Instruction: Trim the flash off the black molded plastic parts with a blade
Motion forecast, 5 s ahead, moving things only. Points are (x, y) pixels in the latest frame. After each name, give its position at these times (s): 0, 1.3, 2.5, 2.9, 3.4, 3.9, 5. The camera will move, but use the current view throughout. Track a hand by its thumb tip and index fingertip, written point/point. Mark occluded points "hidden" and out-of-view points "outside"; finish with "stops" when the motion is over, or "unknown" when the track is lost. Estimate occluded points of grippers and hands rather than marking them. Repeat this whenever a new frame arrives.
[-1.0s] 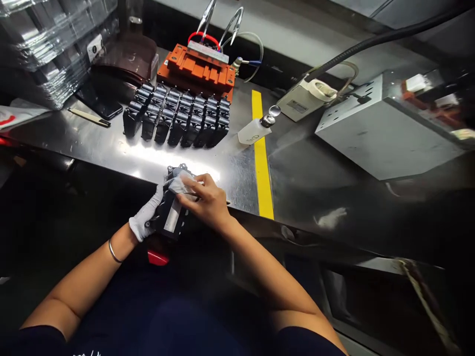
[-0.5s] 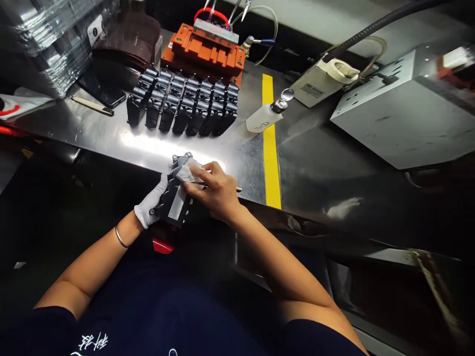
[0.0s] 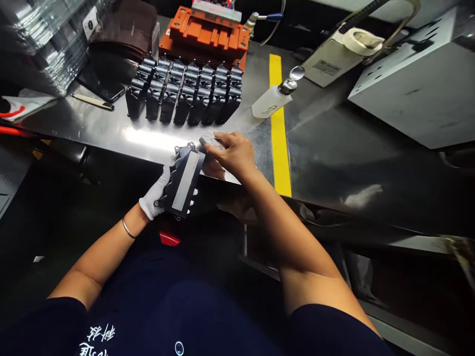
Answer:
black molded plastic part: (183, 181) (188, 191) (187, 191) (187, 190) (187, 189) (188, 188) (188, 233)
folded white wipe: (212, 144) (222, 130) stops
slim trimming knife: hidden (234, 176) (236, 187) (239, 181) (238, 182) (240, 187) hidden
left hand: (167, 165)/(197, 180) (189, 193)/(185, 174) (187, 191)/(186, 177) (187, 191)/(186, 177) (188, 190)/(186, 176) (189, 189)/(186, 175) (178, 235)/(191, 218)
right hand: (208, 149)/(213, 138) (209, 163)/(210, 170) (207, 181)/(213, 189) (208, 181)/(214, 186) (207, 179)/(213, 185) (211, 179)/(213, 186) (206, 211)/(203, 204)

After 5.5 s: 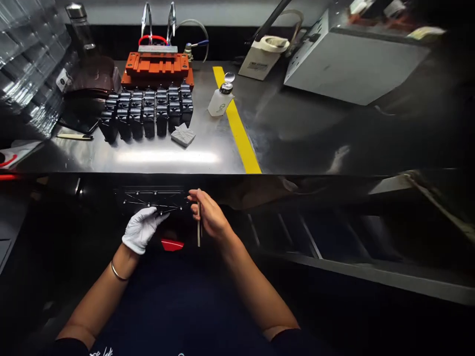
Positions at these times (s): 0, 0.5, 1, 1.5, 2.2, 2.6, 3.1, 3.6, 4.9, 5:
black molded plastic part: (152, 200) (146, 219) (147, 223) (146, 221) (117, 206) (125, 212) (114, 201) (113, 202) (154, 221) (155, 226)
slim trimming knife: (199, 218) (176, 219) (178, 219) (193, 211) (159, 216) (167, 214) (174, 219) (173, 222) (183, 212) (187, 196)
left hand: (153, 213)/(151, 211) (139, 217)/(141, 204) (145, 223)/(140, 211) (151, 222)/(147, 209) (139, 201)/(115, 188) (149, 206)/(115, 191) (128, 200)/(117, 191) (132, 203)/(112, 191) (159, 218)/(156, 207) (163, 228)/(161, 213)
right hand: (192, 197)/(189, 197) (175, 219)/(169, 221) (169, 219)/(166, 217) (181, 211)/(181, 200) (159, 216)/(156, 214) (164, 214)/(161, 210) (168, 221)/(165, 217) (166, 223)/(161, 218) (172, 211)/(168, 208) (177, 196)/(173, 196)

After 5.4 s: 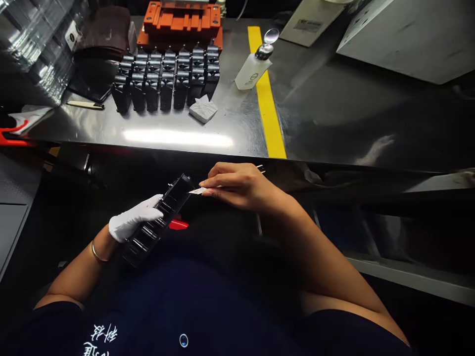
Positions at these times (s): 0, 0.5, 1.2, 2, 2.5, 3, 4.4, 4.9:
black molded plastic part: (159, 221) (165, 222) (170, 211) (176, 205) (184, 202) (180, 192) (170, 209) (173, 217)
slim trimming knife: (225, 181) (210, 177) (220, 195) (225, 195) (214, 202) (205, 198) (214, 209) (211, 203)
left hand: (166, 212)/(177, 205) (170, 211)/(179, 215) (181, 214)/(180, 206) (179, 223)/(166, 190) (186, 225)/(172, 191) (186, 211)/(172, 186) (170, 223)/(168, 196) (173, 227)/(177, 204)
right hand: (205, 193)/(199, 191) (203, 174)/(196, 176) (195, 188)/(189, 189) (194, 212)/(215, 209) (197, 204)/(215, 208) (192, 200)/(195, 205) (200, 224)/(214, 221) (191, 239)/(204, 218)

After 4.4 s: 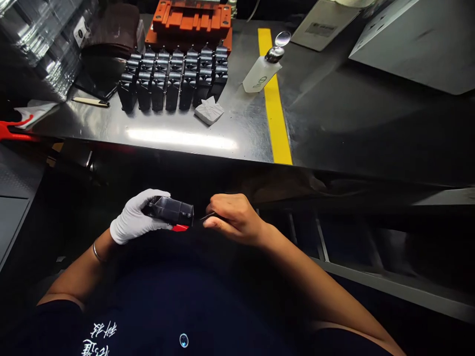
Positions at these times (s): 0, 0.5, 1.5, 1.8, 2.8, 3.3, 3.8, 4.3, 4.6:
black molded plastic part: (171, 211) (173, 219) (171, 218) (171, 219) (163, 191) (169, 202) (165, 193) (169, 201) (165, 199)
slim trimming knife: (215, 214) (213, 207) (214, 202) (216, 208) (199, 195) (206, 194) (203, 200) (198, 228) (201, 225)
left hand: (170, 225)/(169, 198) (172, 229)/(178, 206) (176, 218)/(180, 206) (176, 221)/(179, 205) (162, 190)/(166, 185) (169, 202)/(175, 198) (167, 200)/(174, 195) (167, 219)/(175, 204) (169, 213)/(174, 202)
right hand: (201, 228)/(215, 225) (190, 242)/(204, 222) (189, 227)/(204, 212) (192, 232)/(213, 223) (201, 189)/(189, 191) (205, 189)/(201, 192) (196, 197)/(192, 199) (188, 255)/(200, 242) (185, 241)/(202, 235)

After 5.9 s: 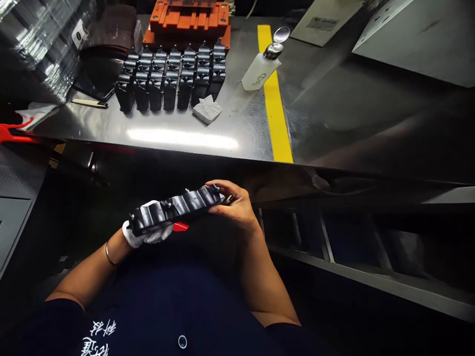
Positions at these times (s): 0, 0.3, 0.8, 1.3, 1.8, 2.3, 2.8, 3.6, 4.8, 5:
black molded plastic part: (175, 209) (164, 188) (161, 193) (158, 196) (161, 198) (163, 200) (168, 209) (155, 194) (158, 199) (156, 198)
slim trimming knife: (226, 200) (207, 204) (212, 198) (199, 195) (199, 213) (200, 202) (217, 195) (190, 198) (194, 204) (194, 202)
left hand: (168, 208)/(167, 215) (175, 203)/(178, 203) (164, 191)/(166, 187) (162, 210)/(167, 195) (168, 209)/(175, 200) (164, 202)/(172, 195) (163, 205)/(172, 201) (157, 195)/(166, 182) (160, 199)/(171, 190) (162, 198)/(168, 188)
right hand: (205, 208)/(206, 184) (183, 199)/(193, 185) (193, 194)/(190, 200) (197, 196)/(193, 205) (183, 228)/(204, 223) (195, 202)/(196, 209) (192, 206)/(202, 213) (182, 191)/(177, 199) (190, 203)/(181, 206) (189, 201)/(181, 203)

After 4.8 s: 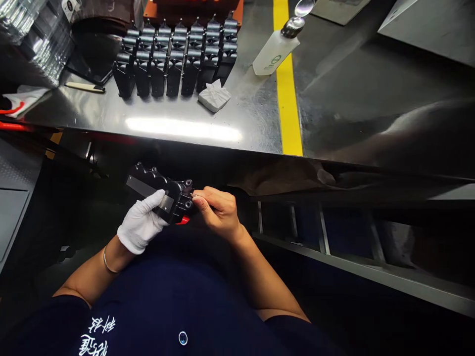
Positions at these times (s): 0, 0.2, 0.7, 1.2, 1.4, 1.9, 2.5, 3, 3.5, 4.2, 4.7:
black molded plastic part: (160, 193) (158, 192) (147, 187) (135, 185) (134, 185) (133, 184) (143, 187) (144, 183) (159, 190) (163, 193) (186, 193)
slim trimming knife: (199, 199) (198, 196) (196, 194) (192, 202) (192, 202) (192, 204) (200, 192) (210, 209) (220, 204) (220, 209) (216, 204)
left hand: (162, 193)/(173, 183) (164, 192)/(170, 181) (159, 193)/(155, 189) (163, 195)/(159, 181) (165, 198)/(159, 180) (165, 201)/(159, 185) (165, 191)/(163, 189) (169, 197)/(166, 197) (172, 194)/(173, 191) (174, 197)/(175, 195) (167, 189)/(174, 194)
right hand: (194, 198)/(185, 201) (193, 196)/(185, 197) (196, 191)/(187, 197) (187, 200)/(188, 216) (189, 199)/(191, 216) (190, 201)/(188, 215) (197, 191)/(194, 193) (186, 211)/(189, 219) (190, 213)/(199, 219) (193, 223)/(208, 231) (183, 213)/(184, 186)

